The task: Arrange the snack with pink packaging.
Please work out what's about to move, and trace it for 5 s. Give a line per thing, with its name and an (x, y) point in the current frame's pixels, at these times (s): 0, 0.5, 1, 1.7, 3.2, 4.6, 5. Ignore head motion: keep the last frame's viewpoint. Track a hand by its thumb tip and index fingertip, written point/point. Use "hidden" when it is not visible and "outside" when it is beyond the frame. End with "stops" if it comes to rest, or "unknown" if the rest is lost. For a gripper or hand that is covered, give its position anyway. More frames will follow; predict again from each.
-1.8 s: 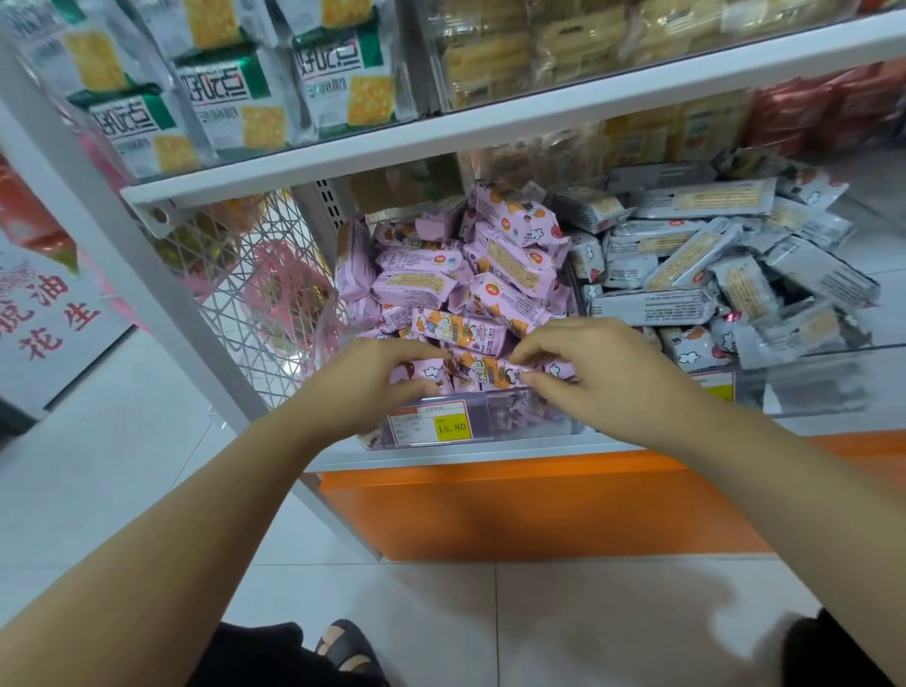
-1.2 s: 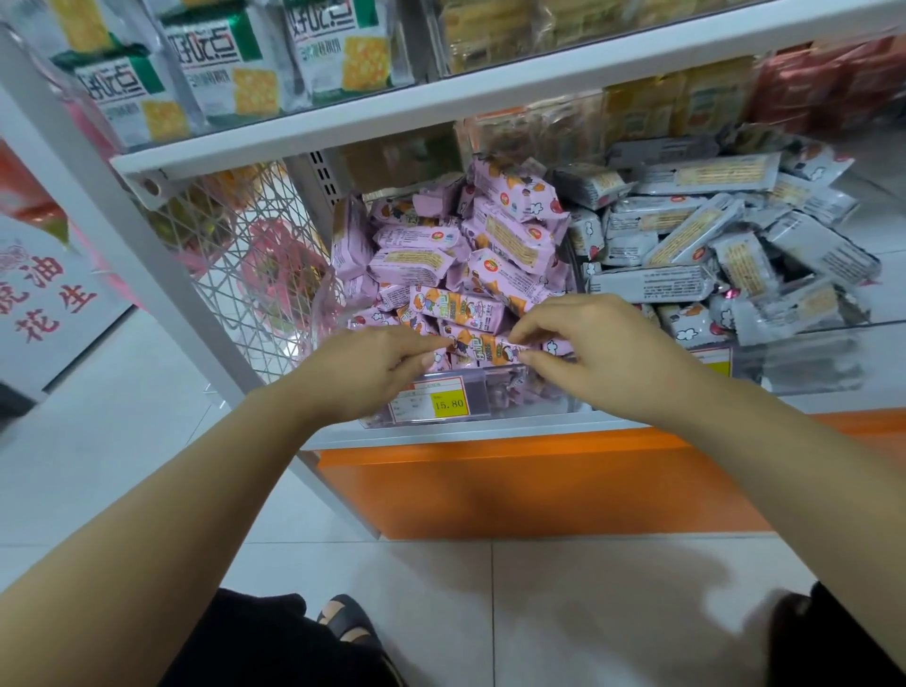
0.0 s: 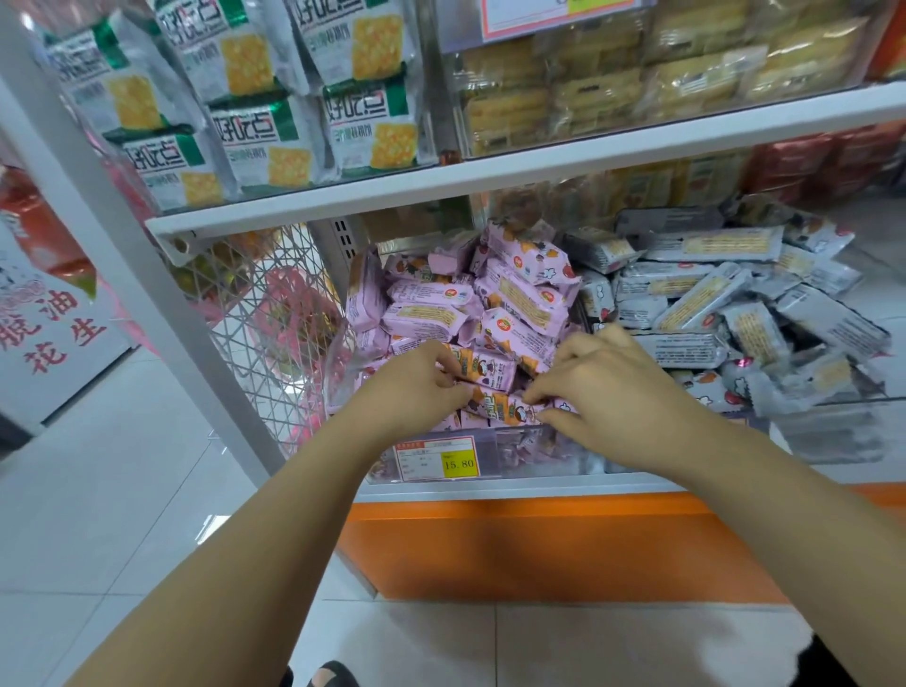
pink snack packet: (503, 407) (498, 405) (489, 405) (465, 411) (465, 411) (457, 403) (450, 405)
pink snack packet: (481, 367) (481, 367) (481, 367) (468, 350) (456, 379) (467, 376) (450, 396)
left hand: (475, 382)/(461, 370) (477, 395)/(462, 369) (495, 395)/(483, 362) (486, 366)/(497, 329) (475, 393)/(460, 337) (443, 408)/(453, 377) (439, 410)/(450, 378)
right hand: (520, 398)/(497, 379) (522, 393)/(504, 381) (526, 390)/(509, 380) (532, 392)/(513, 376) (458, 405)/(461, 366) (472, 388)/(470, 344) (454, 417)/(461, 375)

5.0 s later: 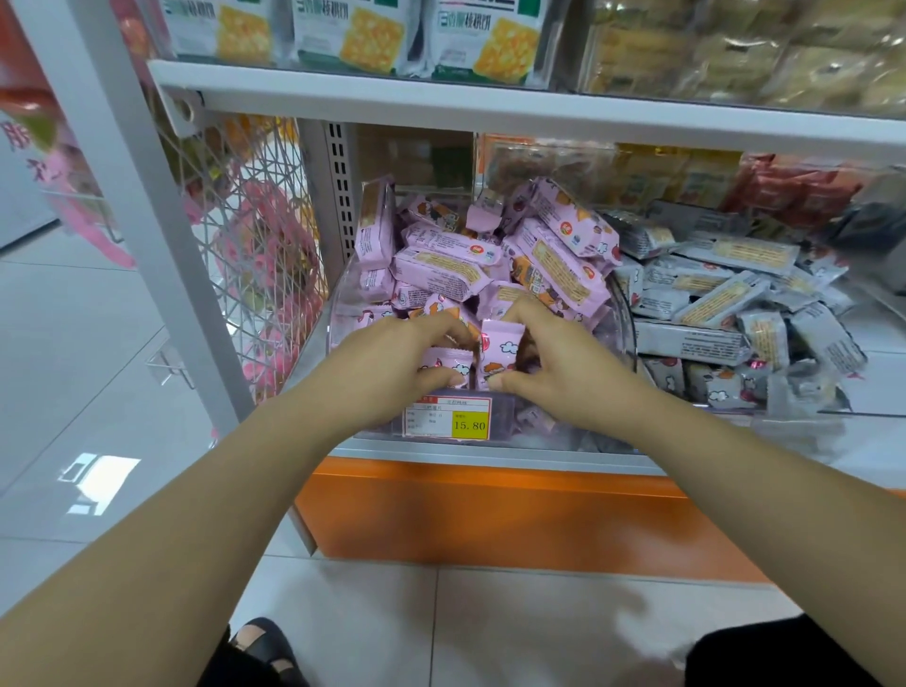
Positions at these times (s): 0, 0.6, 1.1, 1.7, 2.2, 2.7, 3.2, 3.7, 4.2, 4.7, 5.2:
pink snack packet: (450, 367) (455, 364) (455, 362) (457, 363) (456, 364) (450, 367) (470, 375) (470, 375) (470, 375) (470, 375) (483, 370)
pink snack packet: (498, 354) (491, 362) (491, 357) (492, 357) (493, 355) (486, 371) (504, 380) (504, 380) (504, 380) (504, 380) hidden
pink snack packet: (575, 221) (575, 221) (575, 221) (575, 221) (575, 221) (575, 221) (575, 221) (575, 223) (655, 269) (606, 317) (543, 351)
left hand: (460, 369)/(473, 337) (462, 365)/(464, 330) (462, 361)/(468, 323) (461, 360)/(465, 324) (456, 361)/(458, 328) (458, 364)/(460, 329) (485, 340)/(484, 321) (540, 318)/(552, 291) (524, 307)/(531, 286) (515, 350)/(525, 336) (489, 367)/(502, 341)
right hand: (479, 379)/(495, 335) (472, 360)/(496, 358) (474, 362)/(503, 366) (476, 372)/(467, 325) (472, 368)/(507, 364) (481, 369)/(475, 351) (554, 313)/(534, 287) (573, 249)/(600, 207) (659, 291)/(686, 268) (610, 318)/(636, 258) (532, 350)/(523, 315)

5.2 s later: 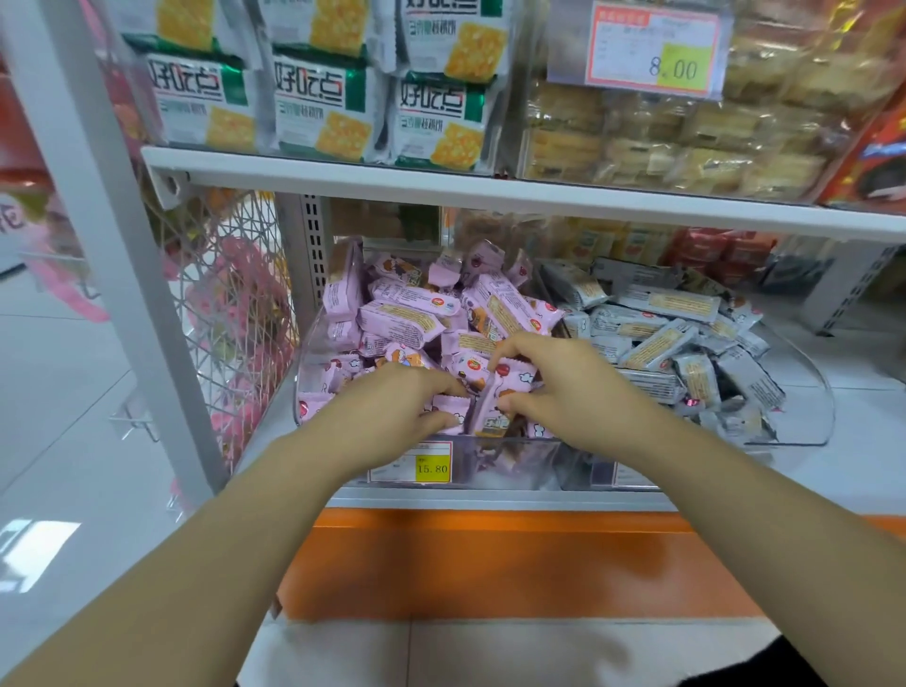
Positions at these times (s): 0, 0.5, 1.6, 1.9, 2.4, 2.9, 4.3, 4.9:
pink snack packet: (503, 395) (491, 409) (485, 413) (485, 413) (486, 414) (479, 422) (486, 420) hidden
pink snack packet: (505, 310) (505, 310) (505, 310) (505, 310) (505, 310) (505, 310) (542, 331) (544, 363)
left hand: (454, 411)/(466, 386) (452, 407)/(466, 383) (455, 406)/(469, 378) (454, 407)/(466, 380) (455, 405)/(469, 381) (455, 406)/(467, 380) (506, 345)/(514, 322) (494, 411)/(501, 390)
right hand: (492, 394)/(482, 362) (482, 417)/(470, 379) (486, 412)/(464, 380) (485, 410)/(468, 378) (481, 423)/(468, 396) (497, 407)/(468, 400) (571, 316)/(555, 305) (541, 359)/(550, 321)

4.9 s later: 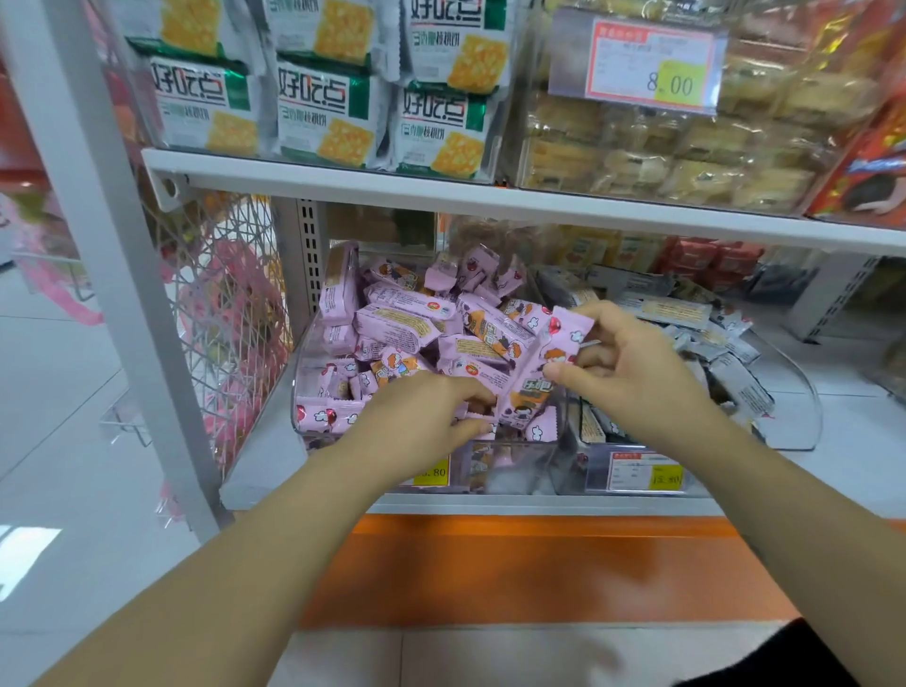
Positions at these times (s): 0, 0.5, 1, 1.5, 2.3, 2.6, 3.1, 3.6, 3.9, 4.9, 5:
pink snack packet: (541, 368) (511, 406) (509, 424) (509, 422) (508, 421) (508, 421) (507, 422) (508, 425) (508, 425) hidden hidden
pink snack packet: (541, 426) (541, 426) (541, 426) (542, 426) (556, 391) (544, 411) (538, 423) (540, 425) (540, 425) hidden hidden
left hand: (490, 416)/(497, 395) (482, 408)/(483, 403) (501, 409)/(510, 383) (504, 410)/(506, 392) (503, 413)/(503, 392) (504, 410)/(504, 390) (504, 406)/(507, 389) (461, 377)/(480, 349) (309, 361)/(326, 321) (317, 356)/(329, 333) (317, 355)/(327, 334)
right hand: (538, 364)/(547, 327) (502, 418)/(515, 387) (507, 426)/(495, 412) (526, 446)/(528, 401) (529, 395)/(530, 357) (522, 415)/(516, 381) (520, 419)/(508, 389) (529, 407)/(506, 364) (445, 378)/(427, 348) (344, 366)/(323, 351) (347, 379)/(322, 363)

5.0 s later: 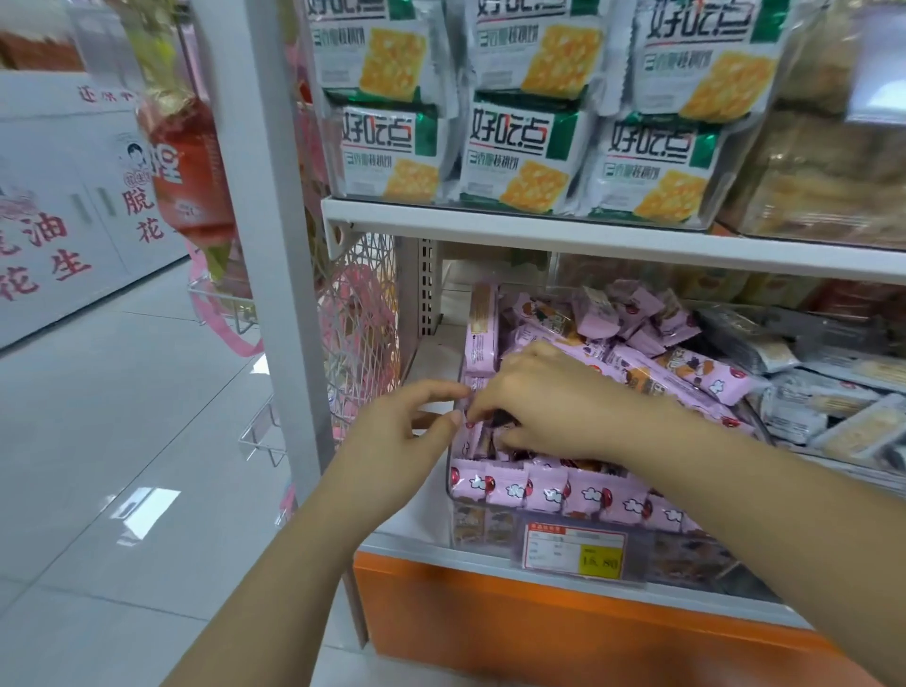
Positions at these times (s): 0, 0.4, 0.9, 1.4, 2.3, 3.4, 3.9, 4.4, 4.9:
pink snack packet: (471, 432) (484, 424) (541, 390) (698, 390) hidden hidden hidden hidden hidden
pink snack packet: hidden hidden hidden hidden (511, 442) (553, 395) (709, 309) (719, 351) (731, 357)
left hand: (461, 408)/(479, 389) (460, 403)/(482, 381) (513, 433)/(512, 363) (558, 427)/(570, 379) (454, 402)/(470, 378) (470, 400)/(487, 383) (482, 405)/(497, 381) (480, 404)/(495, 381) (463, 413)/(479, 387)
right hand: (484, 432)/(457, 409) (479, 410)/(476, 413) (611, 364)/(610, 372) (701, 411)/(729, 388) (528, 409)/(501, 388) (595, 341)/(605, 351) (749, 320)/(763, 324) (709, 363)/(717, 320) (493, 462)/(470, 401)

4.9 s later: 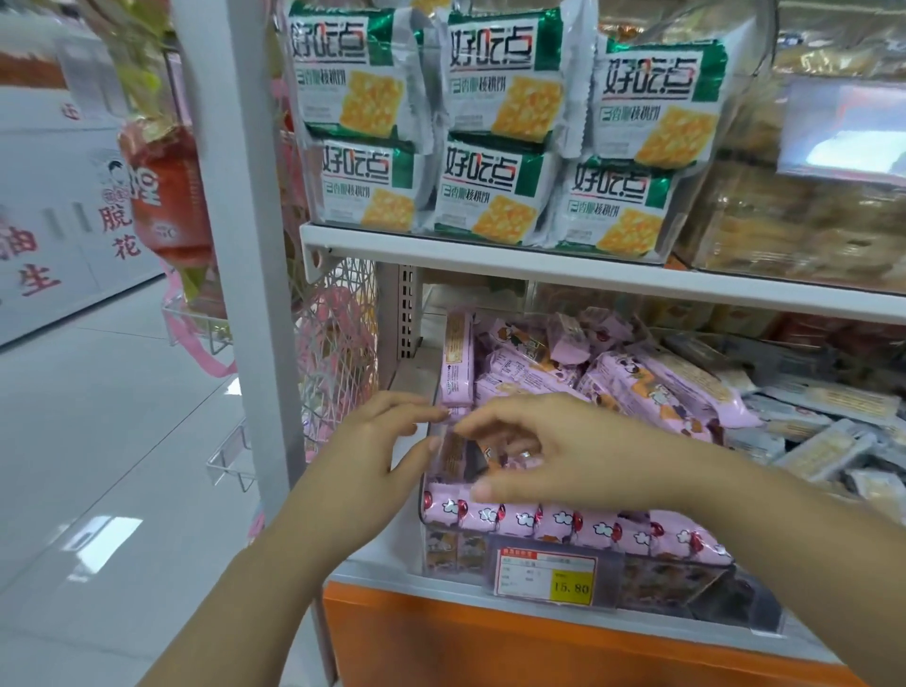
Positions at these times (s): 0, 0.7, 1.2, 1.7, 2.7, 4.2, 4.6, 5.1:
pink snack packet: hidden (461, 483) (488, 480) (493, 453) (613, 367) hidden hidden hidden
left hand: (437, 436)/(453, 410) (436, 440)/(455, 416) (434, 440)/(457, 417) (432, 441)/(456, 414) (462, 446)/(471, 409) (447, 425)/(457, 393) (446, 427)/(457, 395) (437, 435)/(452, 404)
right hand: (463, 485)/(442, 424) (456, 506)/(433, 474) (471, 531)/(458, 493) (440, 482)/(467, 466) (620, 395)/(623, 379) (588, 362)/(590, 353) (579, 342)/(589, 320) (466, 479)/(447, 421)

